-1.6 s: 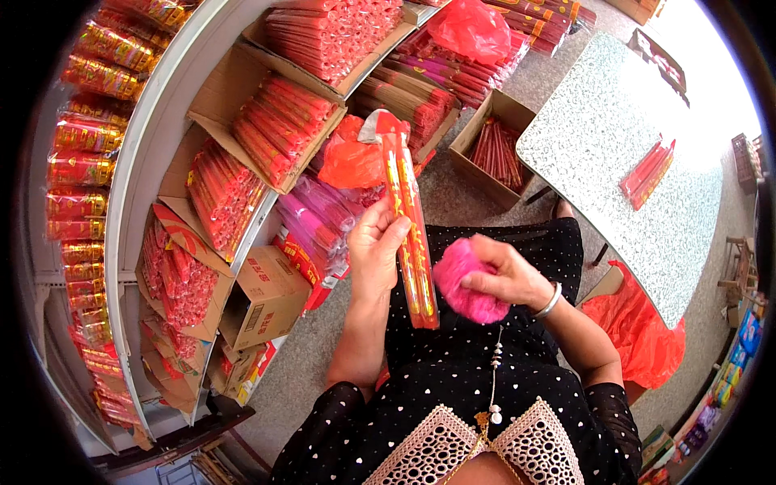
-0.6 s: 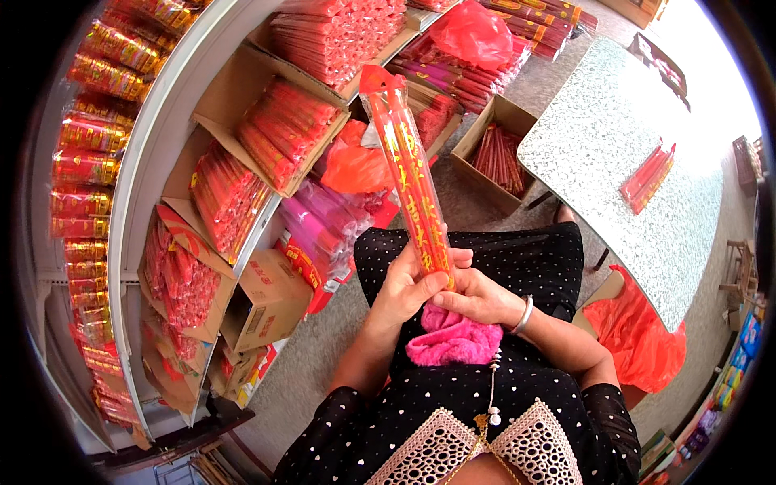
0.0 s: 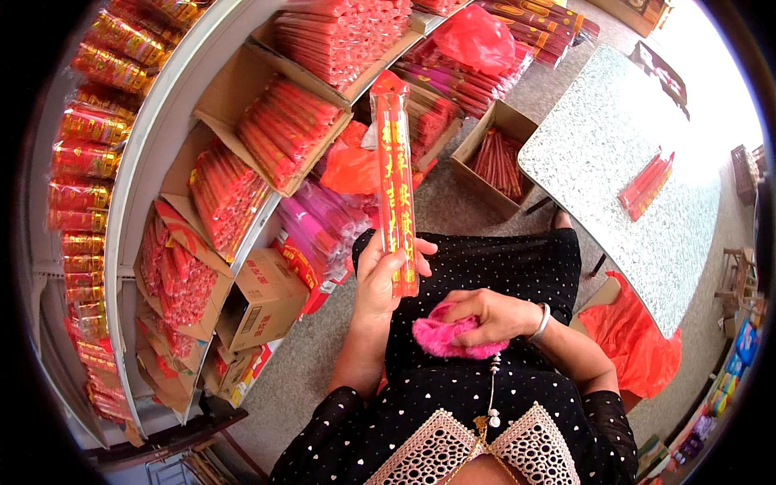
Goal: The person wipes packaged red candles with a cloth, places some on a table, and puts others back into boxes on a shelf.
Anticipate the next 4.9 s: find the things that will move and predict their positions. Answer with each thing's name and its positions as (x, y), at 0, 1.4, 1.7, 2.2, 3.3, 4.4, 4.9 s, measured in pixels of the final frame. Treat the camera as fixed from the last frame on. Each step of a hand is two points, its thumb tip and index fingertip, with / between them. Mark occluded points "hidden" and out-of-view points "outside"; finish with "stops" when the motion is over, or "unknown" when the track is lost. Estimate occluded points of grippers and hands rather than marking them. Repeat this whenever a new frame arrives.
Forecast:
fluffy pink cloth: (456, 333) (443, 251) (499, 211) (492, 266) (494, 270) (479, 272) (586, 235)
pack of red candles with gold lettering: (395, 186) (447, 212) (392, 216) (209, 238) (211, 214) hidden hidden
left hand: (400, 248)/(409, 227) (404, 258)/(442, 253) (384, 270)/(393, 255) (217, 253)/(225, 256) (218, 246)/(213, 246) (220, 237)/(224, 235) (271, 262)/(278, 263)
right hand: (458, 346)/(442, 326) (463, 270)/(456, 244) (497, 216)/(500, 198) (491, 265)/(493, 254) (490, 271)/(494, 258) (483, 274)/(487, 262) (588, 235)/(592, 229)

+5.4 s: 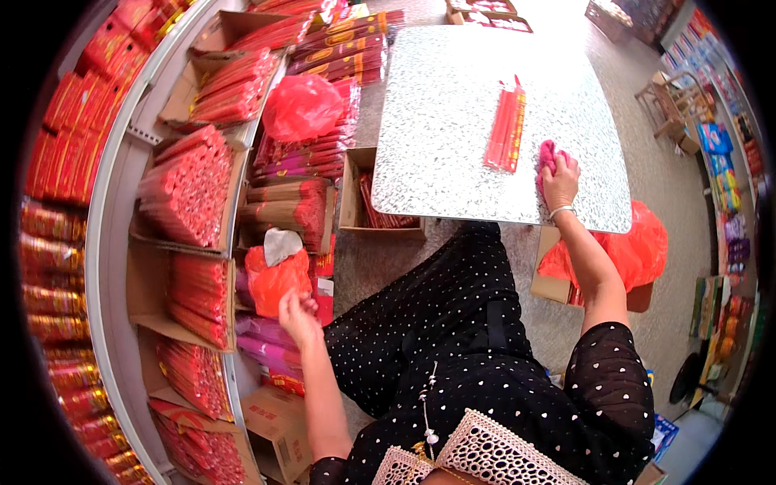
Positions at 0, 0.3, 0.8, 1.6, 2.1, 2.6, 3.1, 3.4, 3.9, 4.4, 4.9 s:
fluffy pink cloth: (549, 166) (550, 167) (547, 169) (549, 168) (476, 165) (281, 284) (339, 393) (301, 281) (454, 233) (478, 251) (454, 260)
pack of red candles with gold lettering: (500, 126) (500, 126) (500, 126) (408, 194) (295, 274) (287, 316) (275, 300) (291, 299) (358, 243) (423, 216) (423, 235)
left hand: (292, 292)/(294, 288) (417, 184)/(416, 182) (495, 163)/(477, 152) (392, 276)/(393, 263) (301, 326)/(322, 306) (303, 360)/(321, 337) (288, 356)/(314, 334) (302, 353)/(325, 330) (360, 295)/(368, 278) (428, 263)/(406, 244) (437, 286)/(435, 274)
right hand: (548, 167)/(556, 157) (548, 173)/(555, 162) (543, 178)/(553, 164) (550, 175)/(555, 161) (477, 171)/(476, 160) (297, 285)/(265, 277) (366, 395)/(337, 391) (319, 285)/(288, 274) (452, 224)/(448, 218) (478, 246)/(474, 235) (455, 265)/(451, 248)

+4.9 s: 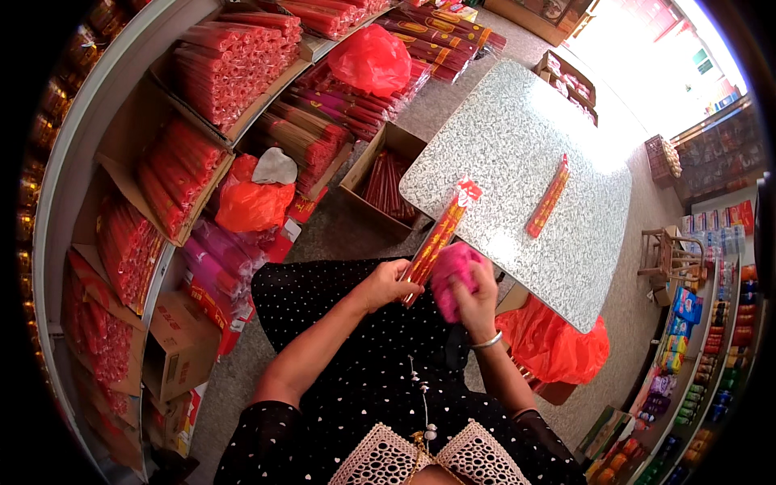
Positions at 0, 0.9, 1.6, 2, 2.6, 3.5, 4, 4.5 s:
fluffy pink cloth: (452, 278) (354, 265) (311, 362) (316, 355) (338, 249) (340, 285) (381, 254) (358, 282)
pack of red candles with gold lettering: (438, 240) (346, 231) (325, 225) (319, 214) (346, 231) (365, 262) (388, 264) (385, 263)
left hand: (421, 291)/(422, 279) (328, 315)/(344, 289) (286, 288)/(325, 276) (287, 302)/(322, 279) (303, 322)/(327, 296) (323, 336)/(334, 321) (337, 340)/(334, 328) (350, 343)/(345, 330)
right hand: (451, 282)/(457, 266) (360, 285)/(356, 253) (337, 379)/(312, 359) (335, 381)/(311, 355) (348, 277)/(340, 238) (358, 265)/(335, 268) (413, 228)/(380, 223) (380, 258)/(355, 256)

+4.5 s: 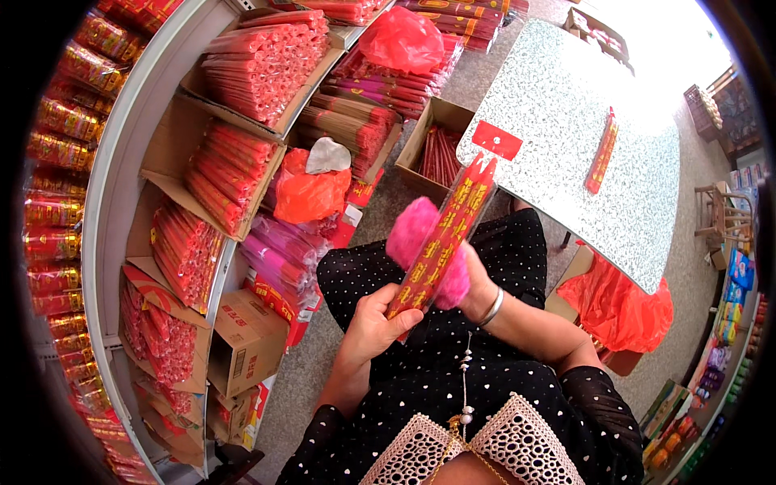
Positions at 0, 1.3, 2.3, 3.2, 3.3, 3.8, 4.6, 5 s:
fluffy pink cloth: (426, 251) (390, 303) (388, 293) (381, 293) (378, 313) (397, 227) (368, 328) (433, 167)
pack of red candles with gold lettering: (451, 228) (419, 202) (405, 199) (398, 203) (396, 207) (402, 216) (403, 208) (404, 223)
left hand: (423, 312)/(417, 300) (389, 291)/(398, 273) (339, 279)/(387, 266) (331, 293)/(377, 273) (328, 292)/(379, 274) (345, 300)/(387, 281) (321, 289)/(380, 267) (335, 298)/(391, 280)
right hand: (445, 223)/(420, 225) (410, 327)/(393, 297) (410, 314)/(386, 279) (404, 318)/(382, 285) (405, 336)/(380, 307) (414, 253)/(398, 213) (395, 344)/(371, 319) (439, 185)/(437, 148)

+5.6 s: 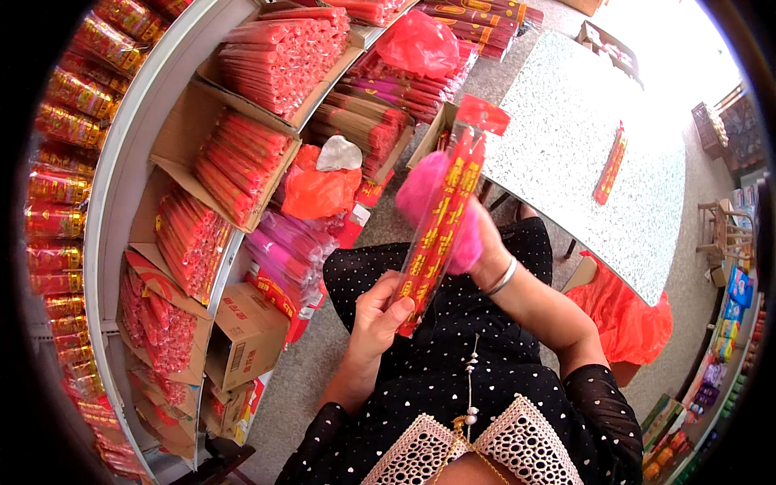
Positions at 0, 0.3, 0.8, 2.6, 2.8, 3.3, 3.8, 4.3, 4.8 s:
fluffy pink cloth: (436, 210) (414, 260) (492, 185) (414, 289) (414, 296) (417, 319) (453, 243) (424, 223) (466, 232)
pack of red candles with gold lettering: (444, 216) (439, 224) (470, 232) (453, 206) (458, 211) (425, 187) (386, 180) (428, 206) (456, 218)
left hand: (409, 300)/(415, 283) (410, 296)/(411, 292) (416, 303)/(412, 296) (419, 290)/(391, 258) (439, 305)/(405, 263) (394, 272)/(396, 267) (368, 257)/(381, 255) (383, 276)/(401, 271) (401, 277)/(422, 278)
right hand: (458, 187)/(430, 191) (422, 240)/(404, 245) (512, 167)/(486, 160) (412, 265)/(395, 266) (406, 276)/(392, 278) (398, 293)/(389, 279) (453, 246)/(450, 235) (433, 245)/(428, 209) (482, 200)/(464, 190)

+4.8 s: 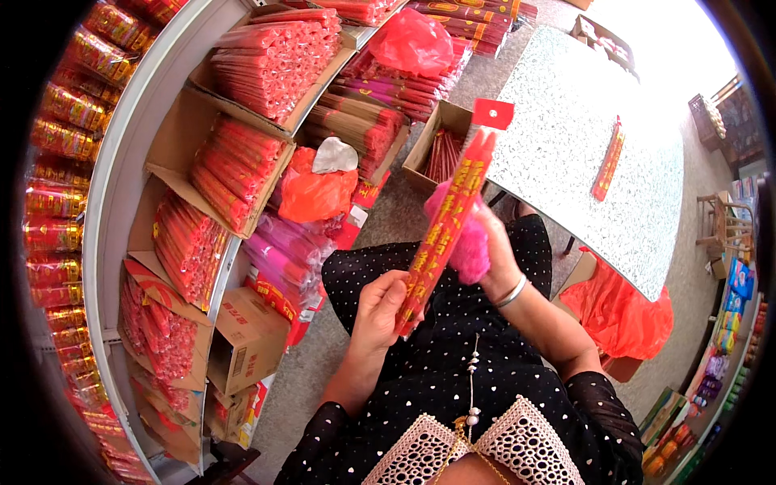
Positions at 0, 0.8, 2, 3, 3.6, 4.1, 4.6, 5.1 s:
fluffy pink cloth: (461, 233) (466, 217) (417, 245) (528, 171) (535, 174) (541, 175) (541, 174) (532, 170)
pack of red candles with gold lettering: (450, 219) (422, 221) (424, 238) (167, 275) (174, 259) (171, 261) (171, 261) hidden
left hand: (396, 281)/(418, 281) (396, 286)/(420, 261) (391, 286)/(418, 279) (193, 291)/(184, 290) (179, 274)/(180, 274) (168, 278)/(169, 276) (181, 266)/(177, 266) (190, 267)/(183, 268)
right hand: (477, 201)/(458, 190) (479, 200)/(467, 191) (432, 263)/(422, 233) (531, 168)/(538, 155) (536, 170)/(543, 156) (540, 171)/(548, 158) (542, 172)/(551, 158) (536, 177)/(539, 164)

